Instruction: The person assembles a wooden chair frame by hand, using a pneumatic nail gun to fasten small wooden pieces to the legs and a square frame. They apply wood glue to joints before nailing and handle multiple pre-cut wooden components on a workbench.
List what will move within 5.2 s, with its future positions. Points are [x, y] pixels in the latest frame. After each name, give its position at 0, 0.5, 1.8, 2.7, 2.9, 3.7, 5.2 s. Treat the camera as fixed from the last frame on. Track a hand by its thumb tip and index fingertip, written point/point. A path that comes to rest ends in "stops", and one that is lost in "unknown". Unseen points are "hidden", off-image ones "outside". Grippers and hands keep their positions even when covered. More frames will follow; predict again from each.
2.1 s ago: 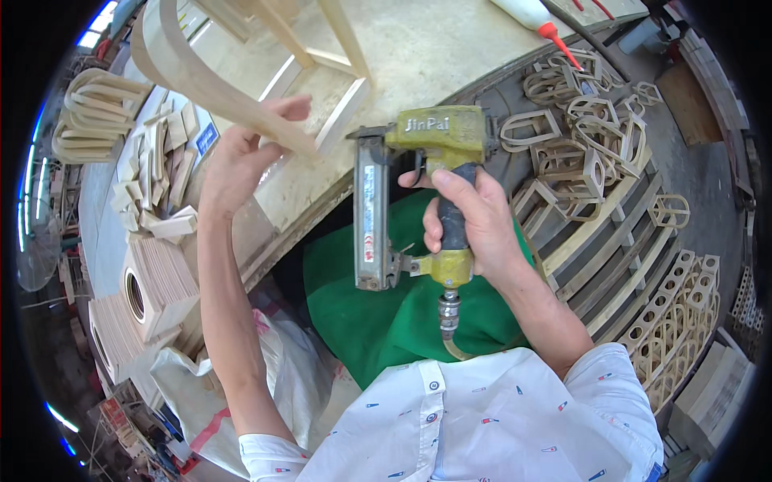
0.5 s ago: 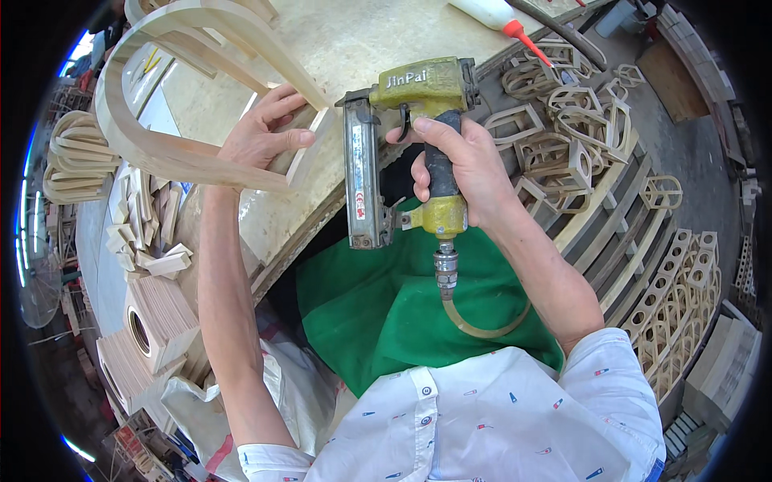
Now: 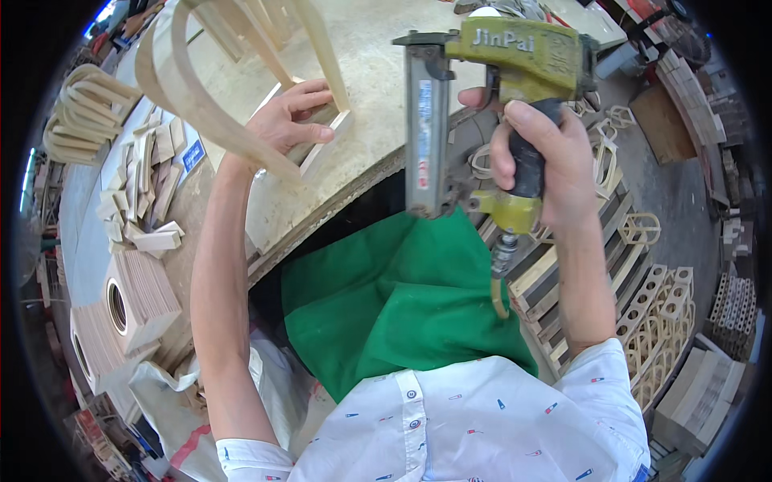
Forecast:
green pneumatic nail gun: [501, 102] [420, 147] [404, 166] [402, 168] [403, 170] [403, 49] [391, 60]
left hand: [331, 138]/[335, 100] [335, 137]/[338, 95] [332, 133]/[334, 95] [330, 132]/[333, 96] [328, 133]/[333, 95] [193, 145]/[185, 121] [210, 168]/[196, 153]
right hand: [510, 108]/[484, 104] [432, 166]/[414, 129] [420, 178]/[398, 146] [421, 182]/[394, 151] [420, 183]/[393, 152] [401, 21]/[406, 36] [465, 15]/outside

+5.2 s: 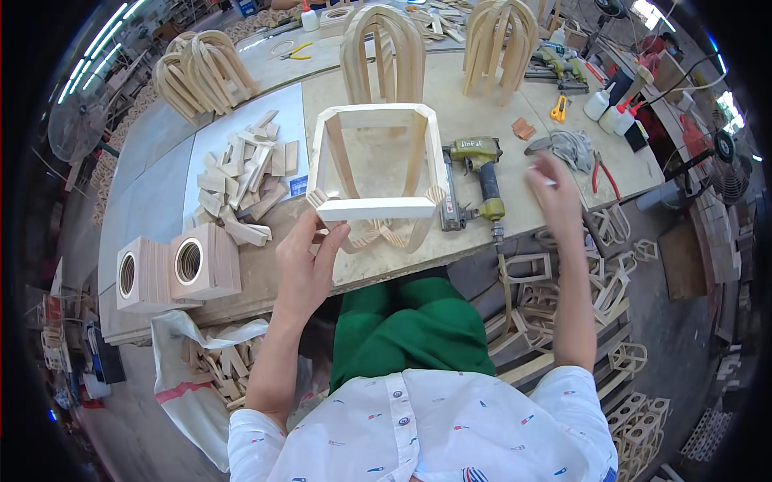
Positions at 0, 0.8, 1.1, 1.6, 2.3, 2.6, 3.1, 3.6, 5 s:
arched wooden frame with square base: [376, 175] [394, 185] [415, 188] [422, 196] [421, 207] [420, 207] [421, 209] [417, 199] [396, 189]
white glue bottle with red nozzle: [545, 176] [620, 113] [500, 29] [409, 50] [423, 59] [419, 64] [413, 67] [466, 44] [546, 75]
left hand: [344, 225]/[336, 209] [336, 218]/[337, 198] [342, 213]/[344, 191] [343, 211]/[348, 189] [344, 213]/[350, 194] [345, 216]/[350, 196] [344, 216]/[350, 194] [340, 216]/[346, 203] [334, 213]/[339, 199]
right hand: [529, 174]/[537, 157] [634, 116]/[617, 78] [557, 16]/outside [434, 18]/outside [449, 35]/[413, 21] [444, 41]/[407, 26] [432, 51]/[403, 34] [478, 30]/[457, 17] [557, 66]/[539, 52]

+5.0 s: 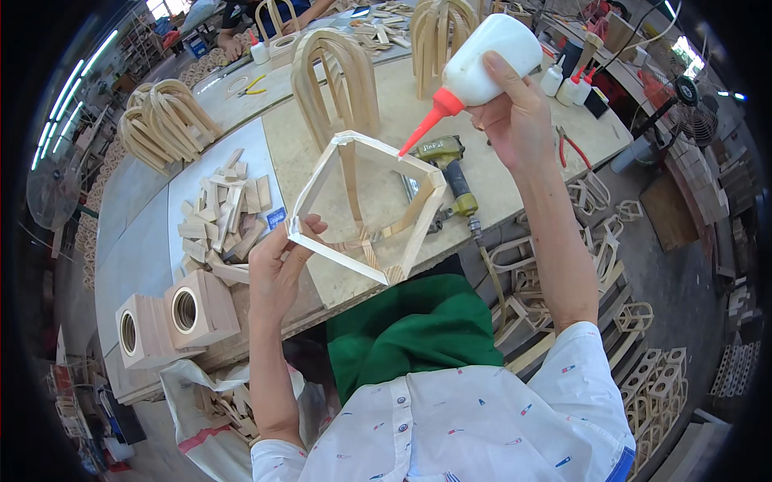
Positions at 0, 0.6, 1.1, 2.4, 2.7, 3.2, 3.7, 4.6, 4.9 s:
arched wooden frame with square base: [365, 207] [356, 204] [360, 206] [357, 191] stops
white glue bottle with red nozzle: [485, 67] [512, 92] [508, 83] [487, 121] [507, 112] [529, 92] [488, 95] [503, 94] [518, 100]
left hand: [312, 241]/[314, 227] [305, 236]/[305, 216] [306, 238]/[306, 219] [311, 229]/[310, 210] [308, 228]/[309, 209] [312, 232]/[309, 214] [348, 244]/[332, 231] stops
right hand: [493, 56]/[476, 46] [527, 84]/[504, 66] [519, 74]/[502, 57] [508, 112]/[475, 88] [525, 105]/[496, 85] [539, 85]/[522, 65] [506, 89]/[477, 59] [516, 90]/[493, 69] [541, 92]/[510, 71]

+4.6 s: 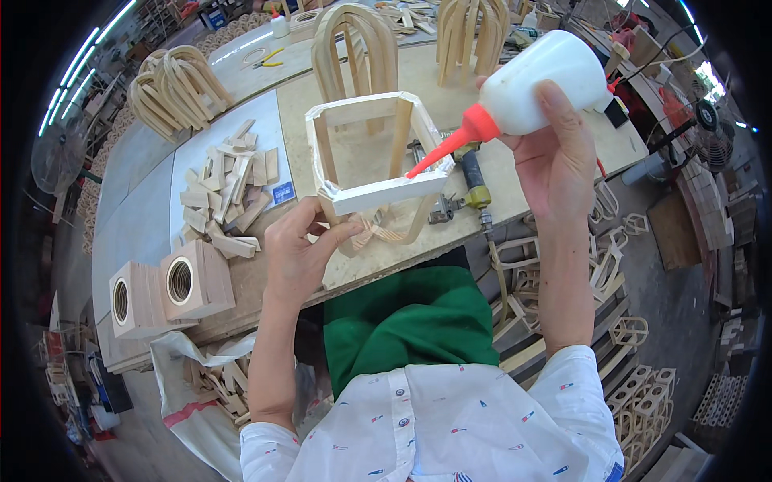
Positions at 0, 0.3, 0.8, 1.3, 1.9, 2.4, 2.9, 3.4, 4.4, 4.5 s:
arched wooden frame with square base: [378, 169] [375, 168] [355, 167] [358, 167] [366, 162] [391, 170] [421, 180] [395, 158] [357, 156] [351, 150]
white glue bottle with red nozzle: [536, 88] [549, 96] [527, 147] [521, 162] [527, 168] stops
left hand: [359, 224]/[340, 213] [356, 223]/[339, 214] [329, 229]/[319, 206] [333, 230]/[320, 211] [355, 227]/[333, 222] [366, 259]/[354, 240] [338, 81]/[308, 54] [303, 220]/[302, 207] [226, 259]/[209, 239] [204, 269]/[185, 255]
right hand: [550, 85]/[527, 62] [574, 92]/[542, 67] [515, 155]/[527, 139] [513, 175]/[525, 151] [502, 184]/[510, 161] [417, 234]/[419, 230] [422, 235]/[420, 226] [410, 227]/[411, 216] [401, 184]/[395, 173] [394, 181]/[387, 171]

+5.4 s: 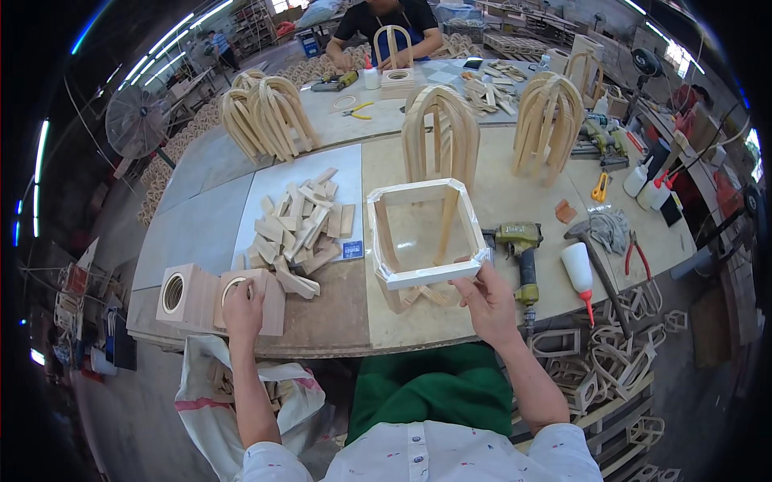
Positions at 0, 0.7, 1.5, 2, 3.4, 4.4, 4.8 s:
arched wooden frame with square base: [426, 243] [437, 254] [426, 249] [426, 238] [416, 237] [410, 256] [416, 260]
square plywood plate with round hole: [238, 298] [238, 298] [238, 298] [237, 295] [230, 245] [426, 202] [424, 206]
left hand: [261, 296]/[250, 281] [393, 167]/[374, 127] [348, 207]/[344, 186] [256, 301]/[242, 286] [248, 274]/[245, 246] [410, 240]/[436, 216] [406, 246]/[429, 222]
right hand: [457, 278]/[461, 280] [468, 299]/[467, 283] [463, 295]/[462, 278] [464, 265]/[460, 254] [450, 263]/[456, 265] [437, 256]/[452, 257] [437, 257]/[450, 261]

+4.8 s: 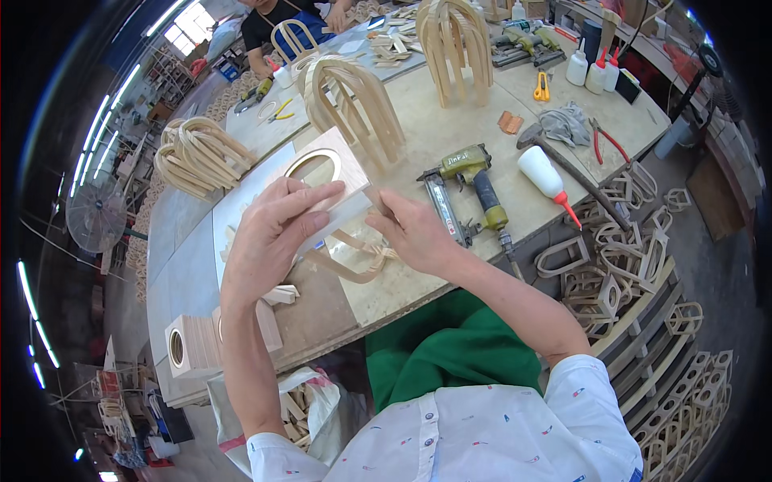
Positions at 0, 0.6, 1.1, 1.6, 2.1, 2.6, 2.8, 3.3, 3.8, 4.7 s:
green pneumatic nail gun: [464, 187] [464, 187] [464, 187] [464, 187] [464, 187] [464, 187] [464, 187] [468, 188] [518, 164] [667, 38]
arched wooden frame with square base: [344, 229] [339, 229] [339, 230] [345, 231] [349, 228] [362, 234] [368, 228] [364, 223] [372, 231] [377, 235]
left hand: [321, 221]/[334, 188] [330, 214]/[332, 183] [333, 217]/[331, 189] [338, 217]/[337, 188] [343, 218]/[343, 189] [352, 218]/[356, 187] [365, 214]/[364, 185] [378, 208]/[374, 183] stops
right hand: [369, 218]/[386, 216] [359, 227]/[369, 222] [361, 230]/[371, 224] [366, 230]/[373, 220] [369, 231]/[376, 224] [378, 235]/[385, 224] [384, 235]/[388, 219] [477, 198]/[497, 195] [521, 159]/[534, 164] [481, 21]/[523, 35]

